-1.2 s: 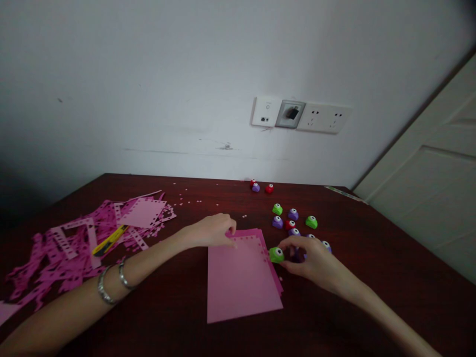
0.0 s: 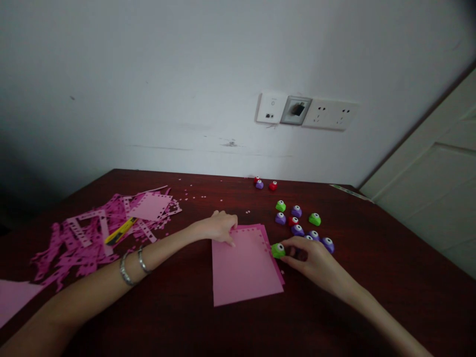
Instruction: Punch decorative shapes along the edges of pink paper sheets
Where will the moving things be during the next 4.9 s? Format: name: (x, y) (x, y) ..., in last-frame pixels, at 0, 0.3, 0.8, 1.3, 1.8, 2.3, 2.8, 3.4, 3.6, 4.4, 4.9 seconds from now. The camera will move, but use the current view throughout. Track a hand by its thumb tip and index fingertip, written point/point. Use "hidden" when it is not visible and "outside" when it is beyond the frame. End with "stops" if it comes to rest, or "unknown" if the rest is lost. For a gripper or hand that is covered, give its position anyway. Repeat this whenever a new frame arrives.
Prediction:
light pink paper sheet with punched edges: (244, 266) (244, 265) (243, 262) (242, 255) (240, 256) (239, 257) (238, 258) (239, 259) (239, 259) (244, 263) (244, 265)
left hand: (234, 247)/(235, 231) (232, 246)/(234, 232) (234, 234)/(231, 234) (238, 226)/(235, 229) (236, 227)/(236, 229) (236, 227)/(235, 230) (236, 228)/(236, 230) (236, 229)/(236, 230) (236, 229)/(236, 231) (237, 231)/(237, 236) (254, 271)/(257, 234)
right hand: (281, 254)/(276, 250) (280, 254)/(275, 251) (282, 255)/(276, 249) (282, 252)/(277, 244) (281, 257)/(274, 249) (280, 257)/(274, 250) (279, 259)/(272, 252) (279, 258)/(272, 251) (279, 259)/(272, 251) (276, 261)/(270, 255) (276, 263)/(269, 257)

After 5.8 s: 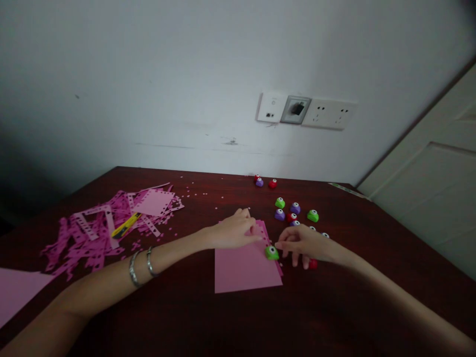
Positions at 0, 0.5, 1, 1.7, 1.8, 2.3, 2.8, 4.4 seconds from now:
green craft punch: (271, 253) (272, 253) (273, 253) (272, 254) (272, 253) (271, 253) (279, 233) (279, 231)
left hand: (264, 239)/(254, 236) (274, 244)/(261, 256) (280, 257)/(263, 258) (275, 253)/(265, 237) (267, 264)/(262, 229) (258, 276)/(253, 232) (256, 274)/(251, 231) unknown
right hand: (275, 245)/(279, 250) (271, 250)/(282, 266) (266, 252)/(283, 264) (269, 249)/(282, 260) (272, 247)/(282, 256) (276, 257)/(269, 252) (282, 235)/(283, 232) (293, 232)/(287, 231)

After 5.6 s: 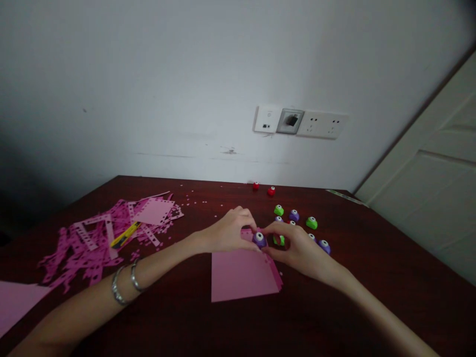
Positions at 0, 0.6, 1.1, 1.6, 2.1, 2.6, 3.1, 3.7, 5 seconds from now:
purple craft punch: (260, 240) (276, 255) (276, 255) (276, 255) (275, 256) (277, 256) (276, 257) (275, 260) (271, 264)
left hand: (263, 255)/(258, 237) (241, 245)/(237, 233) (241, 245)/(238, 232) (240, 243)/(240, 231) (238, 242)/(238, 231) (240, 229)/(240, 232) (238, 229)/(237, 230) (239, 230)/(238, 231) (253, 280)/(255, 249)
right hand: (267, 249)/(258, 237) (282, 262)/(277, 257) (281, 261)/(277, 256) (282, 262)/(278, 256) (282, 262)/(275, 256) (284, 263)/(278, 256) (283, 265)/(276, 257) (283, 268)/(275, 259) (279, 271)/(270, 262)

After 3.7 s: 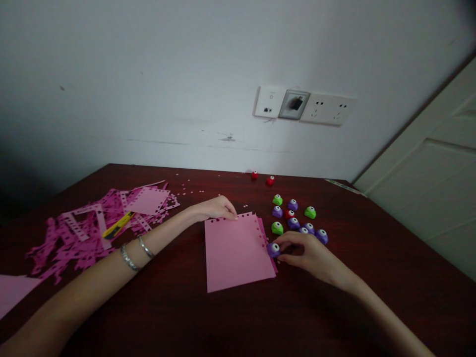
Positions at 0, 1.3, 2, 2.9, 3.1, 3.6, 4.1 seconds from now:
purple craft punch: (273, 250) (268, 254) (269, 255) (268, 257) (269, 257) (268, 258) (269, 261)
left hand: (236, 220)/(236, 221) (250, 269)/(252, 238) (266, 239)/(254, 249) (278, 254)/(259, 262) (276, 256)/(259, 262) (274, 255)/(258, 257) (255, 274)/(253, 228)
right hand: (281, 257)/(273, 249) (276, 260)/(268, 251) (271, 249)/(278, 262) (265, 258)/(284, 271) (263, 259)/(285, 267) (265, 257)/(279, 267) (278, 265)/(281, 259)

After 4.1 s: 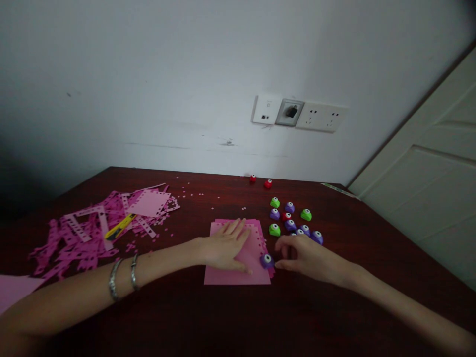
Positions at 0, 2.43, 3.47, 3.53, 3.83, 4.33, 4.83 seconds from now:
red craft punch: (252, 179) (253, 177) (246, 173) (244, 178) (245, 212) (255, 235) (276, 248)
left hand: (253, 273)/(251, 230) (256, 180)/(248, 178) (244, 178)/(244, 174) (242, 184)/(243, 179) (240, 217)/(243, 211) (253, 245)/(255, 237) (241, 223)/(237, 214)
right hand: (275, 264)/(278, 259) (288, 241)/(285, 246) (292, 228)/(282, 220) (290, 227)/(280, 218) (277, 227)/(267, 220) (263, 243)/(255, 234) (280, 253)/(279, 251)

